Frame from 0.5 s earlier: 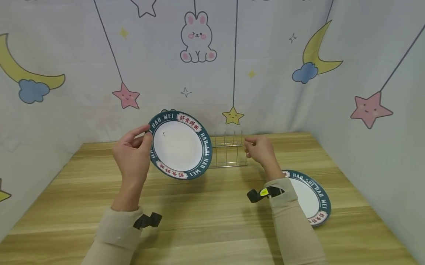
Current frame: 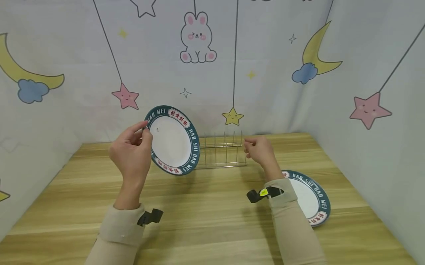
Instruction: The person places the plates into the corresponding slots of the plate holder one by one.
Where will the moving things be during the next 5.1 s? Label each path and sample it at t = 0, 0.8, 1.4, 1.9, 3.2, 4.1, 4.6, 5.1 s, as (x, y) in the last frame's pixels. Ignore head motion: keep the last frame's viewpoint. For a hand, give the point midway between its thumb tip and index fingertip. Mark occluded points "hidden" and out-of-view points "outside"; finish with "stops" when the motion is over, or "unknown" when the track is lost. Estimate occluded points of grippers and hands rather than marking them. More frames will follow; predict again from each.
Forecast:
large teal-rimmed plate: (171, 141) (171, 137) (179, 138) (183, 141) (187, 139) stops
left hand: (144, 124) (150, 122) (164, 125) (171, 129) (178, 133) (181, 141) (185, 141) (180, 141)

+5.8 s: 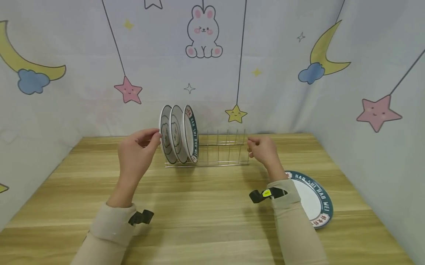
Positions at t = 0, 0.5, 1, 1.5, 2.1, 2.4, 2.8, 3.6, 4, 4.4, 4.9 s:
left hand: (157, 133) (154, 134) (155, 140) (158, 143) (159, 144) (160, 145) (160, 146) stops

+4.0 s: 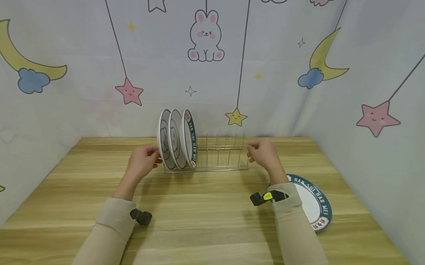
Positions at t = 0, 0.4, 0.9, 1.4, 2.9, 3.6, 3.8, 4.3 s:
right hand: (243, 145) (243, 148) (245, 148) (257, 151) (275, 173) (270, 186) (269, 189) (264, 189)

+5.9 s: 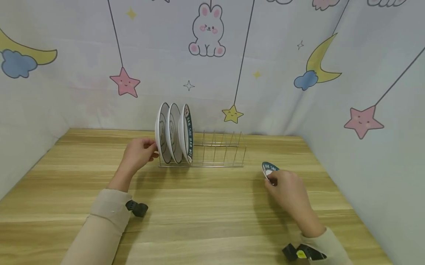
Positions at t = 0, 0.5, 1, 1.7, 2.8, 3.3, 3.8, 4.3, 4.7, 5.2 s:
small teal-rimmed plate: (280, 182) (278, 173) (279, 174) (265, 158) (232, 138) (220, 133) (214, 131) (206, 132) (204, 134) (203, 137)
right hand: (262, 181) (265, 171) (270, 158) (263, 141) (236, 122) (224, 118) (218, 119) (208, 122) (205, 124) (204, 127)

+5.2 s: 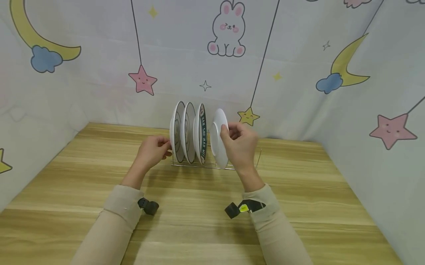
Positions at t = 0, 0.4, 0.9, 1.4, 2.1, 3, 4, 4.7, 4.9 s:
right hand: (220, 128) (218, 131) (217, 131) (214, 133) (205, 139) (212, 136) (249, 142) (255, 144) (255, 146)

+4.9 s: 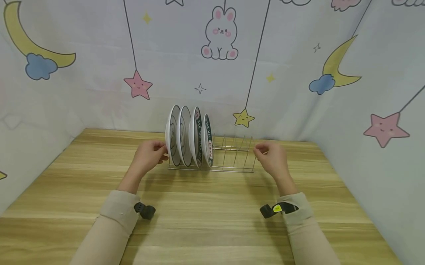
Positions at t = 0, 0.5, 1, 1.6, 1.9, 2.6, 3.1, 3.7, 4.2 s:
large teal-rimmed plate: (196, 137) (196, 137) (196, 138) (190, 139) (185, 139) (173, 137) (165, 137) (158, 138) (156, 138)
small teal-rimmed plate: (207, 141) (207, 141) (206, 142) (201, 144) (196, 144) (184, 144) (175, 143) (169, 144) (167, 144)
wire plate rack: (212, 155) (212, 155) (211, 156) (205, 159) (200, 159) (192, 161) (184, 162) (177, 165) (175, 166)
left hand: (165, 148) (165, 147) (162, 149) (157, 163) (160, 165) (183, 166) (197, 166) (196, 168) (196, 170)
right hand: (250, 148) (250, 152) (250, 155) (244, 158) (239, 160) (228, 165) (214, 171) (204, 176) (202, 179)

